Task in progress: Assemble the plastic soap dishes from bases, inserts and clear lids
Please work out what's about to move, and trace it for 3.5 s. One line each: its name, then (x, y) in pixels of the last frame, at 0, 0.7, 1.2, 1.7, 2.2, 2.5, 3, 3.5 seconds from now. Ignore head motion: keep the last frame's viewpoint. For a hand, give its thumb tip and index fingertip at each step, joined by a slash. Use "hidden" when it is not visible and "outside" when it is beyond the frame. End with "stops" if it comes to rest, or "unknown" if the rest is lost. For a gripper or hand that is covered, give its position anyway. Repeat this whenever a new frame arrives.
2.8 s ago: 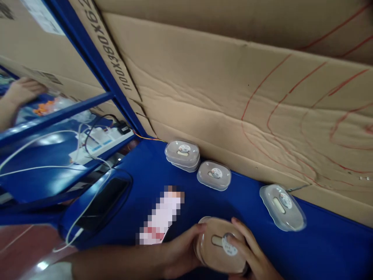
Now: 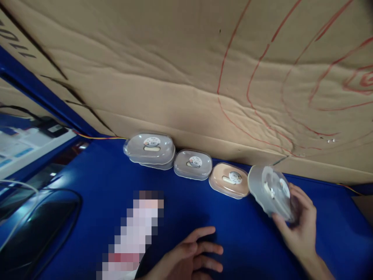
clear lid with sticker: (274, 191) (226, 240) (216, 209) (219, 204) stops
grey slotted soap dish insert: (269, 194) (223, 250) outside (224, 267) (221, 265) (221, 264) (224, 261) (225, 266)
cream soap dish base: (269, 191) (218, 245) outside (224, 262) (222, 259) (224, 262) (224, 258) (225, 263)
left hand: (196, 244)/(215, 230) (193, 226)/(222, 231) (209, 261)/(230, 275) (198, 237)/(223, 243) (195, 234)/(224, 243) (193, 242)/(216, 236) (197, 233)/(222, 233) (200, 235)/(226, 239)
right hand: (269, 214)/(287, 190) outside/(238, 227) (228, 231)/(227, 205) outside/(225, 251) outside/(221, 259) outside/(220, 251) (235, 196)/(238, 170) (236, 192)/(233, 184)

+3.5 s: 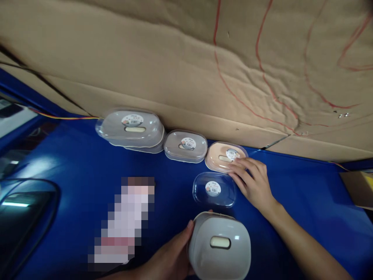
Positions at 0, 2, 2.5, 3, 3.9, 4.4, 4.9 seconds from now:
grey slotted soap dish insert: (220, 246) (219, 218) (219, 219) (219, 219) (216, 219) (226, 220) (248, 239)
cream soap dish base: (220, 243) (212, 261) (229, 267) (206, 270) (219, 274) (224, 278) (220, 264)
left hand: (195, 218)/(221, 219) (188, 220)/(207, 234) unknown
right hand: (232, 174)/(229, 166) (241, 255)/(234, 221) outside outside (228, 252)/(223, 218) (233, 250)/(240, 219) (271, 278)/(265, 228)

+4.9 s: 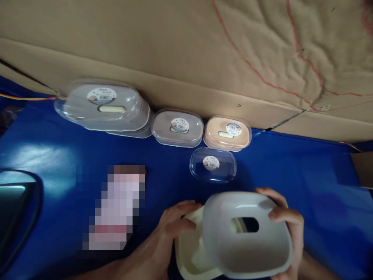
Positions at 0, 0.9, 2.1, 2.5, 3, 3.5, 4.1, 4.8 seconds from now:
clear lid with sticker: (213, 165) (213, 165) (205, 224) (206, 240) (216, 228) (214, 238) (213, 232) (210, 231)
grey slotted soap dish insert: (247, 233) (205, 232) (202, 225) (203, 228) (211, 217) (211, 221) (209, 219) (207, 219)
cream soap dish base: (216, 247) (205, 226) (196, 218) (201, 225) (210, 215) (210, 214) (210, 217) (207, 218)
right hand: (270, 267)/(267, 216) (232, 268)/(231, 203) (222, 257)/(220, 223) (241, 247)/(229, 196) (235, 232)/(242, 191) (222, 244)/(243, 215) (225, 243)/(221, 246) (223, 246)/(216, 241)

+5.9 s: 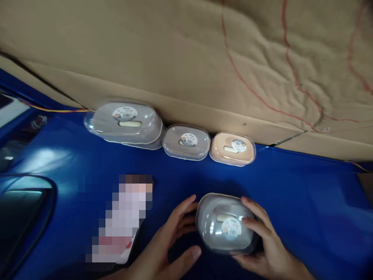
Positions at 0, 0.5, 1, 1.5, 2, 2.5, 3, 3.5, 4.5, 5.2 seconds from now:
clear lid with sticker: (227, 225) (259, 189) (262, 185) (270, 181) (280, 159) stops
grey slotted soap dish insert: (225, 222) (258, 193) (261, 188) (268, 184) (278, 163) stops
cream soap dish base: (225, 219) (255, 189) (257, 186) (266, 183) (275, 161) stops
clear lid with sticker: (186, 141) (186, 141) (189, 153) (226, 227) (223, 224) (236, 237) (239, 192) (226, 180) stops
grey slotted soap dish insert: (186, 144) (186, 144) (189, 157) (225, 227) (223, 224) (232, 235) (230, 256) (228, 240) (267, 265) (228, 225)
cream soap dish base: hidden hidden hidden (218, 221) (216, 218) (224, 227) (227, 250) (226, 236) outside (239, 277)
left hand: (198, 249)/(196, 200) (187, 181)/(195, 155) (192, 168)/(194, 150) (204, 242)/(233, 223) (196, 240)/(214, 206) (211, 252)/(217, 209) (205, 275)/(226, 242) (212, 273)/(216, 220) outside/(221, 276) outside
right hand: (233, 249)/(235, 227) (261, 205)/(268, 185) (256, 210)/(247, 203) (266, 202)/(256, 196) (258, 205)/(257, 184) (251, 273)/(240, 216) (243, 210)/(249, 189) outside/(234, 223) outside/(259, 247) (252, 249)/(233, 235)

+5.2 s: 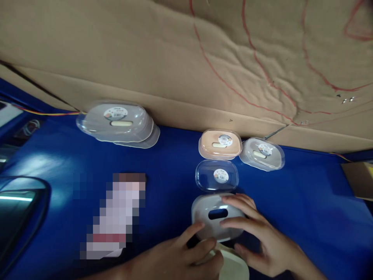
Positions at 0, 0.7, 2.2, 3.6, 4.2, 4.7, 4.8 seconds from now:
grey slotted soap dish insert: (218, 217) (213, 217) (234, 206) (221, 225) (224, 238) (225, 243) (218, 231)
cream soap dish base: (228, 265) (229, 266) (220, 253) (216, 248) (224, 250) (223, 237) (217, 225)
left hand: (210, 275)/(218, 269) outside/(222, 266) outside/(204, 230) outside/(198, 204) (200, 247)/(205, 222) (200, 244)/(199, 234) (199, 239)/(193, 229)
right hand: (241, 239)/(222, 226) (227, 231)/(219, 208) (271, 231)/(246, 209) (236, 237)/(233, 214) (240, 246)/(235, 220) (235, 237)/(231, 211) (235, 222)/(231, 195)

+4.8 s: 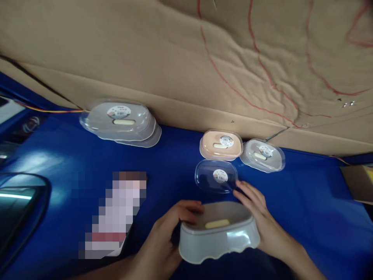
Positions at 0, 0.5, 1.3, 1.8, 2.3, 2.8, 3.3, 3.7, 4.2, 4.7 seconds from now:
clear lid with sticker: (216, 177) (222, 187) (226, 210) (224, 216) (224, 220) (223, 222) (222, 224) (222, 227) (219, 232) (223, 227)
grey slotted soap dish insert: (219, 231) (219, 241) (218, 236) (222, 236) (223, 241) (220, 237) (221, 230) (221, 231) (217, 235) (219, 227)
cream soap dish base: (218, 225) (218, 236) (218, 228) (220, 230) (221, 232) (219, 230) (217, 224) (216, 226) (217, 225) (218, 220)
left hand: (199, 239)/(194, 229) (186, 231)/(204, 232) (194, 227)/(195, 216) (198, 232)/(195, 200) (197, 232)/(202, 206) (193, 236)/(206, 208) (207, 268)/(202, 198) (203, 265)/(206, 202) (198, 259)/(216, 233) (210, 277)/(201, 208)
right hand: (235, 223)/(231, 195) (236, 207)/(236, 192) (263, 239)/(245, 208) (266, 246)/(246, 215) (239, 253)/(242, 213) (234, 243)/(233, 217) (231, 259)/(230, 226) (235, 273)/(228, 236) (235, 248)/(232, 203) (236, 233)/(237, 194)

